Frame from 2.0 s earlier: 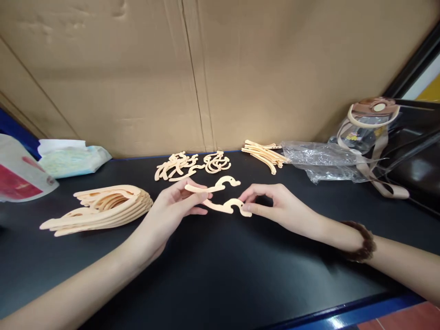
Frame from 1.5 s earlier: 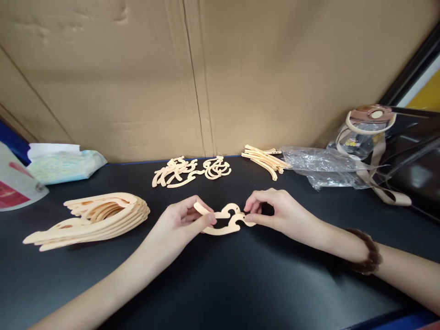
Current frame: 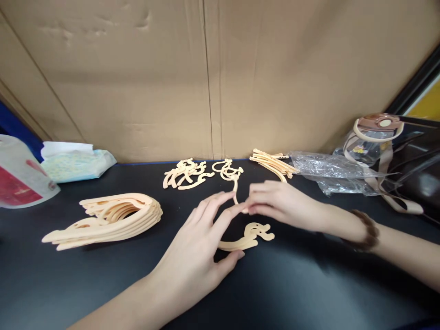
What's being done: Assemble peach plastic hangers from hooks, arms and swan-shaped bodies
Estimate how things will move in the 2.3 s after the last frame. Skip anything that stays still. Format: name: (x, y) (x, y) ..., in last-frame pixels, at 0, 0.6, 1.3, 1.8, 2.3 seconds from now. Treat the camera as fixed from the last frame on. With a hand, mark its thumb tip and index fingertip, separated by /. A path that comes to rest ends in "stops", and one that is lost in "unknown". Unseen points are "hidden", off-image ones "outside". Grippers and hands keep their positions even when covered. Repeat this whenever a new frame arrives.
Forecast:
peach swan-shaped hanger body: (242, 238) (247, 231) stops
peach hanger hook: (236, 191) (250, 223) (251, 226) (244, 244) (245, 247)
left hand: (236, 246)/(247, 211) (234, 238)/(231, 234) (233, 236)/(234, 232) (230, 236)/(233, 238) (232, 243)/(248, 230)
right hand: (248, 205)/(245, 209) (275, 189)/(269, 176) (278, 177)/(277, 167) (287, 165)/(280, 160) (271, 189)/(259, 183)

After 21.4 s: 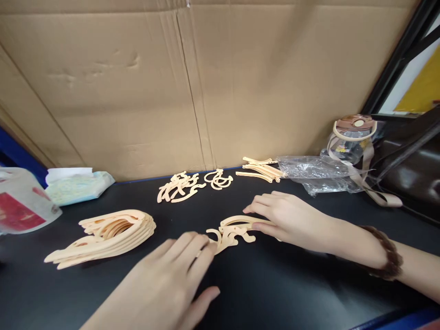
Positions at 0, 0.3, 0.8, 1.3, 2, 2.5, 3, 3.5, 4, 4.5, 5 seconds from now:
peach hanger hook: (219, 240) (216, 234) (219, 234) (242, 220) (272, 194) (275, 191) (265, 189) (259, 211) (254, 220) (250, 228) (253, 227)
peach curved hanger arm: (243, 218) (243, 217) (234, 216) (234, 216) (246, 217) (229, 215) (185, 202) (199, 241) (192, 238) stops
left hand: (208, 273)/(215, 250) (207, 243)/(205, 250) (210, 243)/(208, 249) (235, 237)/(236, 237) (223, 225)/(229, 229) (211, 206)/(213, 205) (194, 199)/(191, 207) (248, 250)/(238, 247) (254, 256)/(238, 262) (254, 261)/(241, 271) (252, 257)/(249, 243)
right hand: (252, 227)/(247, 219) (252, 232)/(248, 225) (247, 231)/(244, 233) (243, 234)/(243, 239) (264, 184)/(264, 192) (269, 179)/(265, 184) (261, 202)/(257, 182) (253, 237)/(253, 228) (248, 249)/(248, 236) (246, 259)/(243, 247) (240, 262)/(240, 245)

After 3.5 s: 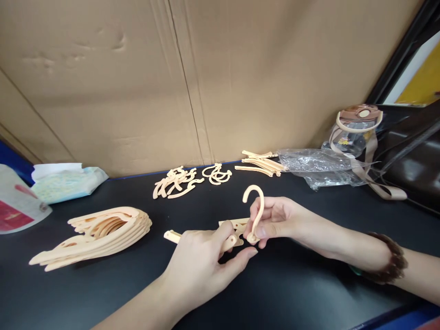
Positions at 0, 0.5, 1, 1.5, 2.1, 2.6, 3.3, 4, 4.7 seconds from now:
peach hanger hook: (261, 207) (254, 217) (251, 226) (254, 225) (214, 180) (215, 186) (215, 187) (242, 207) (238, 208)
peach curved hanger arm: (237, 223) (237, 223) (237, 223) (237, 223) (253, 222) (250, 208) (297, 182) (263, 237) (260, 244)
peach curved hanger arm: (196, 241) (188, 238) (190, 234) (187, 235) (201, 228) (193, 235) (192, 251) (214, 267) (206, 268)
left hand: (249, 248)/(237, 245) (255, 254)/(238, 262) (255, 260)/(241, 272) (253, 256)/(249, 241) (216, 204)/(218, 201) (218, 208)/(223, 203) (221, 210)/(225, 200) (242, 233)/(257, 221) (242, 235)/(252, 229)
right hand: (254, 235)/(254, 226) (249, 249)/(248, 234) (247, 260)/(243, 246) (240, 262)/(239, 243) (257, 222)/(252, 211) (258, 205)/(266, 220) (285, 182)/(291, 190) (260, 247)/(254, 229) (259, 254)/(252, 233)

